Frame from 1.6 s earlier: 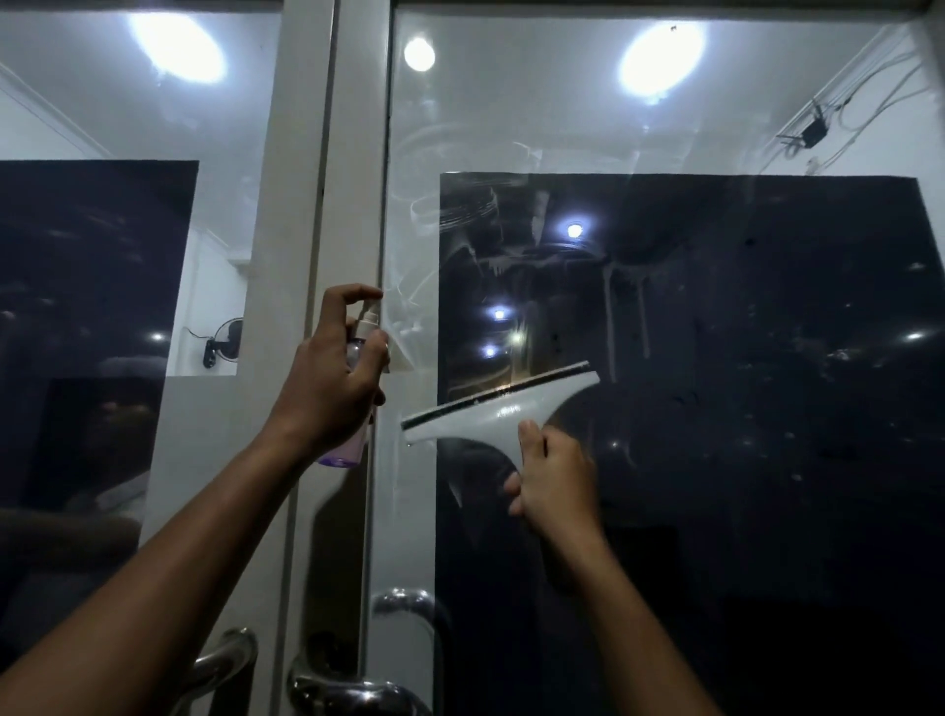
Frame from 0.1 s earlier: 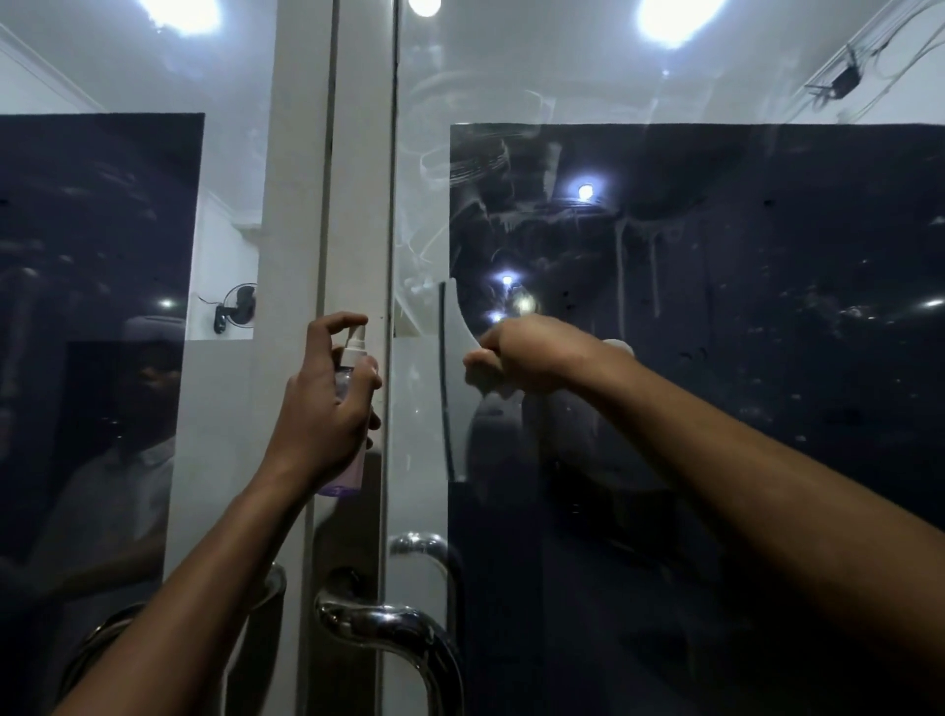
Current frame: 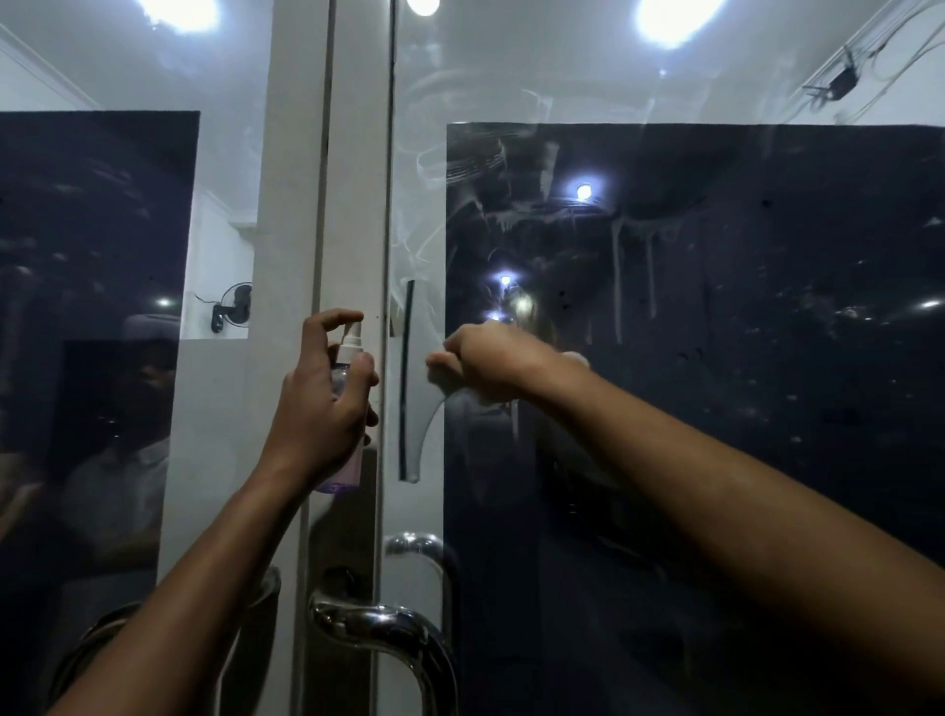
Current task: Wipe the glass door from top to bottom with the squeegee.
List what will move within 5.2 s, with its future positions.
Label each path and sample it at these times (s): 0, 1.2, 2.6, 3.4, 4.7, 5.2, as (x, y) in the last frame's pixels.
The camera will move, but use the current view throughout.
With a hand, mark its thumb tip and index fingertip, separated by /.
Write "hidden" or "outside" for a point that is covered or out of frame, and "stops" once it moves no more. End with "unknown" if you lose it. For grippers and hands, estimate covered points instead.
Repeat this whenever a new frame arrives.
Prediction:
small spray bottle with purple liquid: (345, 402) (367, 491) (379, 522) (371, 523) (399, 512) (405, 522)
white squeegee: (434, 376) (580, 434) (466, 524) (494, 550) (475, 601) (465, 627)
left hand: (368, 352)/(359, 315) (402, 444)/(399, 401) (400, 458)/(388, 411) (396, 466)/(386, 422) (418, 453)/(405, 410) (422, 460)/(408, 415)
right hand: (426, 362)/(445, 386) (569, 417)/(586, 435) (463, 538)/(483, 551) (501, 546)/(525, 554) (487, 603)/(518, 600) (474, 643)/(488, 638)

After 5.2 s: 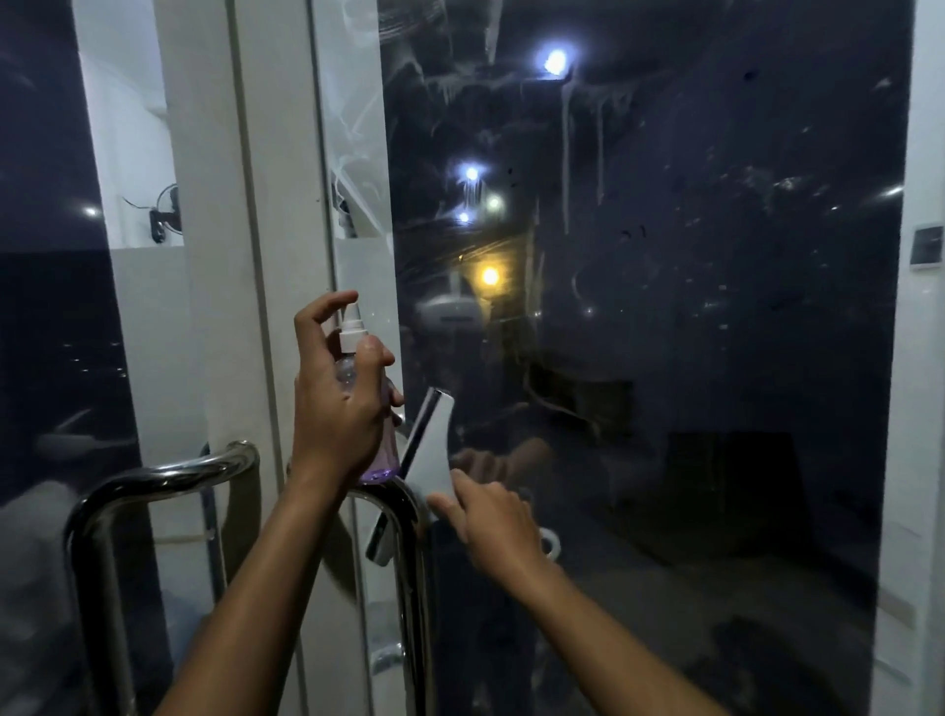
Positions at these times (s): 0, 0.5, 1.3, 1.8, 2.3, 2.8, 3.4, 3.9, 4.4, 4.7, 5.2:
small spray bottle with purple liquid: (360, 390) (344, 553) (412, 647) (408, 672) (439, 649) (438, 647) (446, 679) (498, 640) (596, 595) (578, 507) (528, 413)
white squeegee: (428, 480) (485, 488) (513, 576) (542, 547) (546, 506) (527, 493) (559, 547) (617, 526) (683, 494) (675, 461) (657, 459)
left hand: (371, 335)/(354, 293) (356, 494)/(343, 448) (435, 591)/(427, 547) (437, 620)/(425, 570) (464, 595)/(452, 545) (463, 599)/(451, 548) (468, 616)/(460, 579) (521, 597)/(514, 550) (615, 560)/(605, 510) (592, 478)/(595, 440) (543, 387)/(534, 358)
right hand: (435, 490)/(449, 488) (479, 508)/(472, 519) (515, 591)/(506, 596) (547, 565)/(538, 576) (553, 526)/(540, 545) (532, 516)/(521, 525) (558, 563)/(572, 559) (622, 534)/(642, 537) (688, 501)/(702, 510) (694, 462)/(700, 474) (674, 456)/(658, 451)

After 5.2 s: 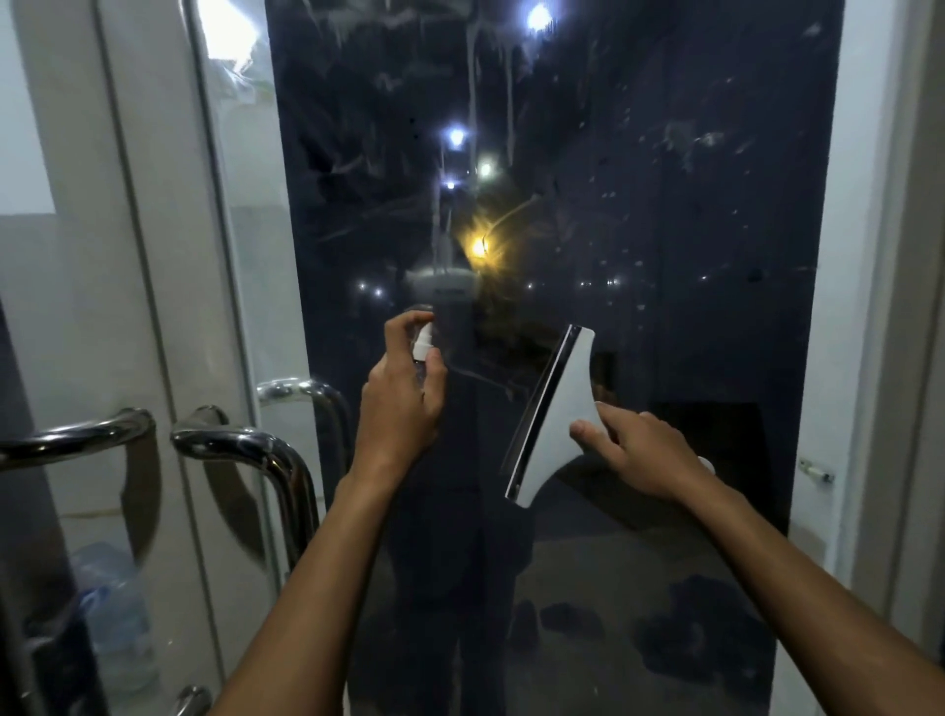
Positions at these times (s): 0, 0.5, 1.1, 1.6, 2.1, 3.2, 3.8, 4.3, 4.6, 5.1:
small spray bottle with purple liquid: (419, 376) (403, 340) (416, 301) (393, 307) (410, 308) (388, 330) (346, 298) (322, 281) (277, 263) (248, 241)
white squeegee: (565, 424) (560, 390) (493, 264) (541, 315) (607, 327) (537, 381) (483, 324) (476, 299) (447, 156) (377, 130)
left hand: (435, 350)/(428, 320) (420, 308)/(413, 281) (437, 268)/(429, 232) (416, 280)/(414, 240) (430, 283)/(427, 244) (408, 307)/(403, 270) (366, 275)/(357, 236) (341, 248)/(330, 210) (293, 225)/(281, 185) (262, 207)/(252, 165)
right hand: (578, 420)/(571, 416) (576, 393)/(567, 399) (492, 263)/(511, 292) (554, 310)/(571, 324) (614, 319)/(617, 322) (542, 390)/(526, 413) (489, 337)/(478, 371) (481, 300)/(470, 338) (448, 148)/(455, 202) (378, 123)/(384, 176)

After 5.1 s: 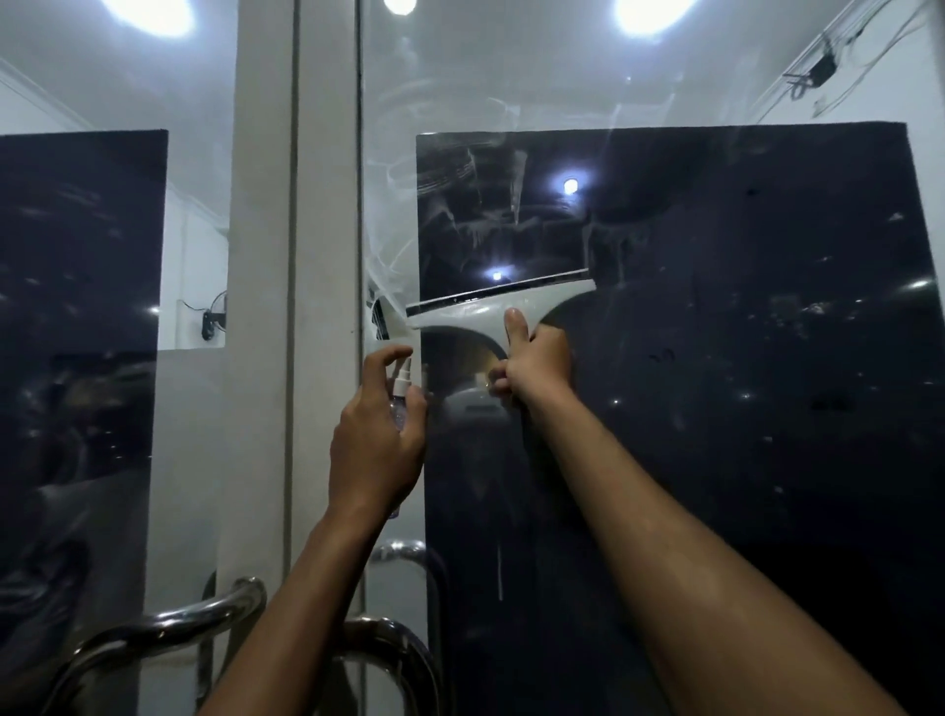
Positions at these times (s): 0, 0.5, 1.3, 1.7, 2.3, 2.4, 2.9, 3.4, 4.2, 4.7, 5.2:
small spray bottle with purple liquid: (399, 416) (371, 377) (342, 306) (345, 250) (341, 190) (344, 188) (353, 161) (353, 154) (355, 156) (381, 157) (367, 145)
white squeegee: (508, 312) (491, 265) (466, 287) (459, 182) (460, 146) (471, 191) (458, 100) (453, 77) (480, 151) (446, 157) (439, 146)
left hand: (415, 385)/(410, 349) (389, 347)/(380, 313) (356, 284)/(345, 250) (354, 234)/(343, 200) (349, 166)/(341, 137) (350, 164)/(342, 135) (360, 140)/(353, 110) (361, 135)/(354, 103) (362, 136)/(355, 105) (394, 133)/(387, 99) (383, 121)/(373, 85)
right hand: (512, 307)/(510, 348) (496, 264)/(500, 300) (472, 276)/(468, 324) (468, 172)/(471, 215) (464, 136)/(469, 163) (475, 174)/(484, 211) (463, 89)/(466, 125) (463, 57)/(469, 99) (476, 108)/(507, 127) (442, 112)/(475, 129) (446, 103)/(481, 126)

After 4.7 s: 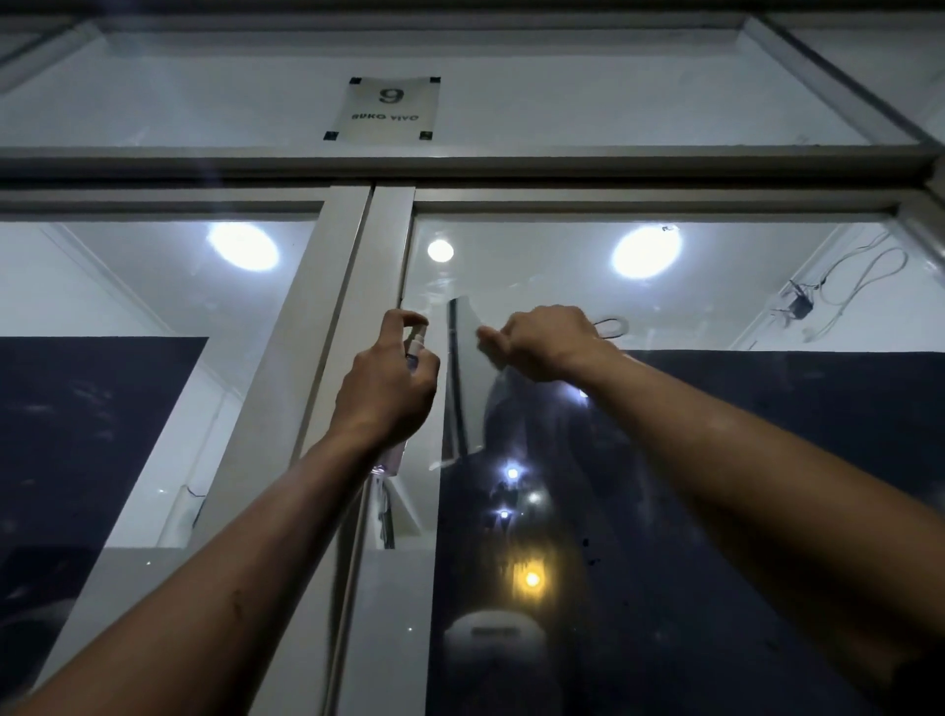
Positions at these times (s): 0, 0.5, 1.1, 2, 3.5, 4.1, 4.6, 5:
small spray bottle with purple liquid: (411, 369) (397, 357) (390, 356) (487, 406) (631, 384) (663, 379) (741, 371) (773, 386)
white squeegee: (477, 369) (471, 359) (590, 335) (650, 355) (782, 397) (774, 337) (766, 338) (844, 341)
left hand: (427, 347)/(424, 318) (417, 337)/(412, 306) (408, 341)/(403, 306) (505, 373)/(502, 347) (660, 349)/(656, 314) (685, 349)/(679, 317) (765, 346)/(754, 311) (799, 366)/(787, 333)
right hand: (477, 330)/(508, 345) (481, 323)/(514, 343) (605, 301)/(640, 326) (679, 324)/(707, 354) (820, 363)/(840, 402) (799, 311)/(816, 347) (781, 309)/(817, 351) (872, 317)/(893, 357)

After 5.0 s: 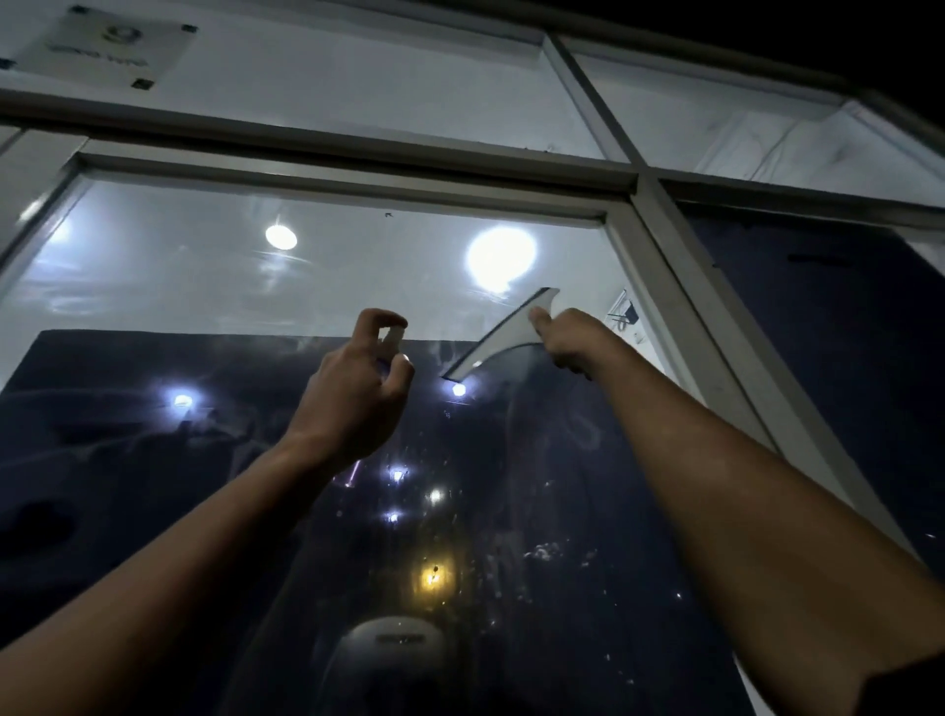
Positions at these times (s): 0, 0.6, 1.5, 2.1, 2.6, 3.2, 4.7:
small spray bottle with purple liquid: (381, 372) (397, 386) (433, 435) (432, 420) (427, 412) (364, 454) (270, 566)
white squeegee: (515, 332) (521, 350) (557, 444) (603, 535) (594, 542) (530, 538) (383, 619)
left hand: (402, 352)/(401, 317) (419, 371)/(418, 338) (457, 412)/(454, 376) (448, 414)/(441, 379) (440, 415)/(433, 375) (385, 439)/(385, 388) (308, 525)/(310, 470)
right hand: (532, 309)/(556, 348) (540, 328)/(555, 368) (577, 411)/(596, 469) (628, 500)/(646, 549) (622, 512)/(633, 548) (555, 504)/(562, 539) (380, 575)/(432, 614)

